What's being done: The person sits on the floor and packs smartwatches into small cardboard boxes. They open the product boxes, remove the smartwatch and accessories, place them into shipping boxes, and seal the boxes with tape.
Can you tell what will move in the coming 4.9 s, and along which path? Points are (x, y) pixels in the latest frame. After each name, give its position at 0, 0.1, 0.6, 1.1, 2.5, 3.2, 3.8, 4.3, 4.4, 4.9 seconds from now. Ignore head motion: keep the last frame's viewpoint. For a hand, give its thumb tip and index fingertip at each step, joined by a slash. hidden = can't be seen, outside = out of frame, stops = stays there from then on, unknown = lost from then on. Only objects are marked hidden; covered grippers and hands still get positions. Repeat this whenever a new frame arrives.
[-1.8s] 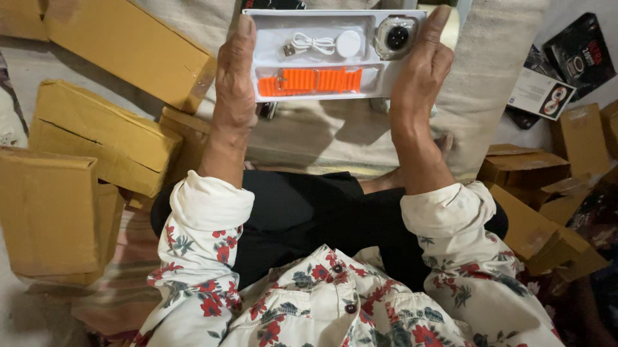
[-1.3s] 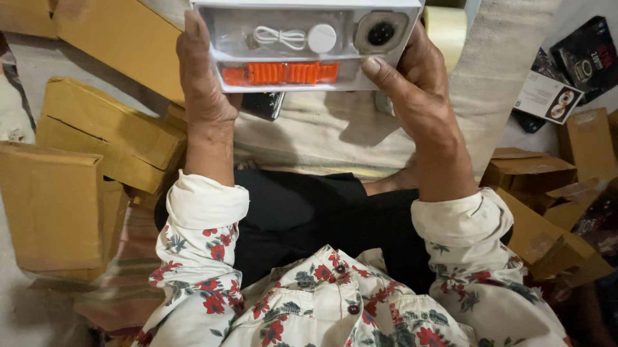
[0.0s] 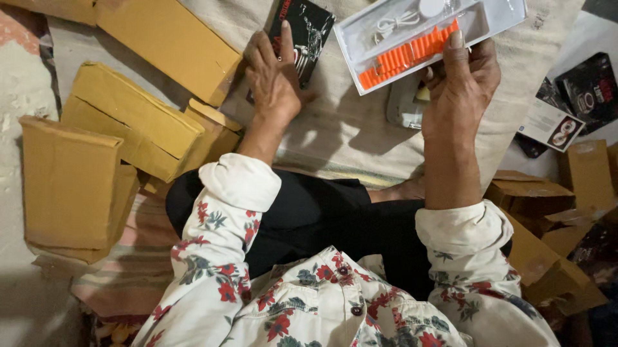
white tray with smartwatch and orange strap: (430, 34) (426, 39) (378, 45) (361, 122) hidden hidden hidden hidden hidden hidden
black Ultra smartwatch box lid: (299, 40) (302, 38) (266, 30) (394, 77) (378, 81) (378, 96) (377, 85) stops
brown cardboard shipping box: (172, 43) (172, 43) (172, 43) (172, 43) (192, 43) outside (410, 50) (298, 74) (285, 81) (312, 106)
left hand: (313, 86)/(279, 21) (301, 84)/(278, 15) (263, 23)/outside (339, 112)/(375, 53) (198, 14)/outside (270, 32)/outside (395, 142)/(364, 154) (223, 10)/(222, 2) (223, 7)/(226, 1) (324, 42)/(303, 42)
right hand: (458, 37)/(455, 31) (452, 43)/(451, 36) (392, 71)/(391, 67) (376, 126)/(375, 118) (389, 101)/(383, 99) (349, 117)/(354, 103) (442, 89)/(432, 98) (323, 146)/(323, 128) (328, 147)/(323, 137) (363, 102)/(373, 75)

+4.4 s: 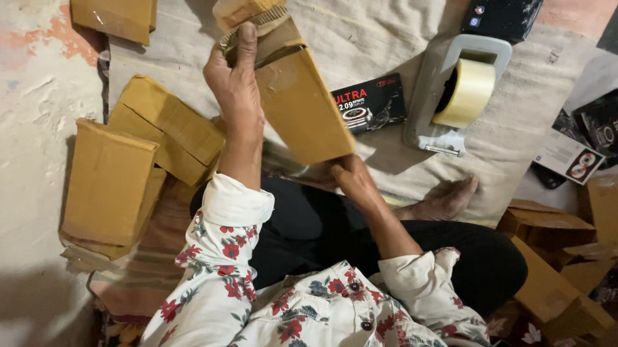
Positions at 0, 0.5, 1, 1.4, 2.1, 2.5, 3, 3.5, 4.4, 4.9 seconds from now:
black Ultra smartwatch box lid: (365, 104) (365, 104) (365, 104) (365, 104) (365, 104) (352, 110) (384, 84) (324, 108) (322, 107) (307, 121)
brown cardboard shipping box: (297, 101) (321, 124) (344, 139) (322, 137) (308, 133) (297, 136) (293, 141) (293, 148) (297, 150) (301, 151)
left hand: (247, 36)/(250, 30) (334, 69)/(316, 68) (366, 123)/(358, 112) (336, 85)/(329, 96) (312, 75)/(300, 94) (301, 70)/(291, 86) (304, 69)/(296, 81) (310, 77)/(312, 86) (319, 73)/(328, 79) (322, 75)/(333, 87)
right hand: (334, 164)/(330, 155) (368, 124)/(379, 100) (387, 124)/(379, 117) (380, 120)/(373, 122) (370, 121)/(386, 106) (362, 120)/(395, 68) (484, 61)/(493, 41) (441, 59)/(438, 44) (422, 50)/(425, 34) unknown

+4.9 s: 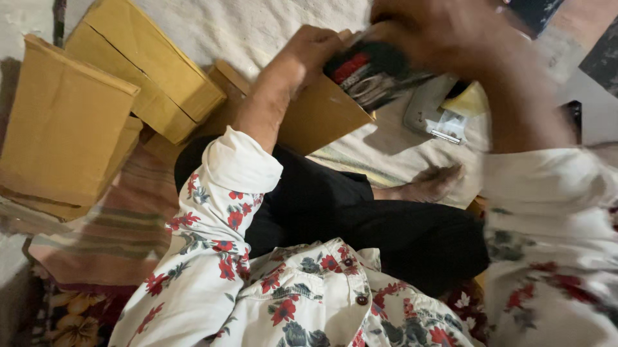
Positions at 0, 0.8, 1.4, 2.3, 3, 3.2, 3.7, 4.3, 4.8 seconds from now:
black Ultra smartwatch box lid: (397, 71) (360, 92) (371, 84) hidden hidden hidden hidden hidden hidden
brown cardboard shipping box: (322, 116) (337, 127) (341, 127) (356, 139) (360, 127) (359, 125) (353, 125) (357, 122) (372, 113)
piece of clear tape: hidden hidden hidden hidden hidden hidden (445, 146) (427, 143) (408, 144)
left hand: (342, 36)/(349, 53) (346, 48)/(348, 59) (349, 72)/(359, 61) (367, 118)/(367, 92) (401, 139)/(429, 123) (401, 136)/(438, 122) (400, 126)/(423, 118) (396, 134)/(429, 117) (397, 108)/(411, 60)

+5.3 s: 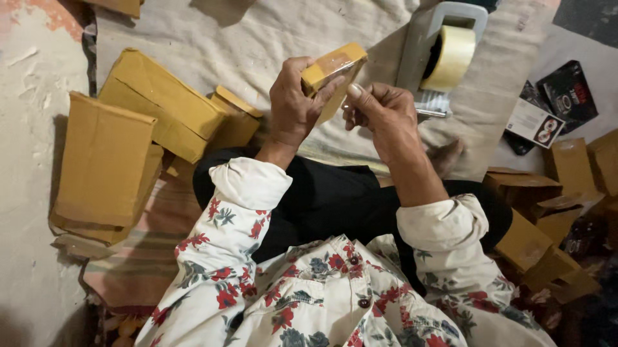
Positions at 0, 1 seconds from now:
piece of clear tape: (347, 97) (337, 70)
left hand: (340, 79)/(310, 61) (323, 101)/(339, 56)
right hand: (354, 87)/(352, 105) (333, 77)/(330, 93)

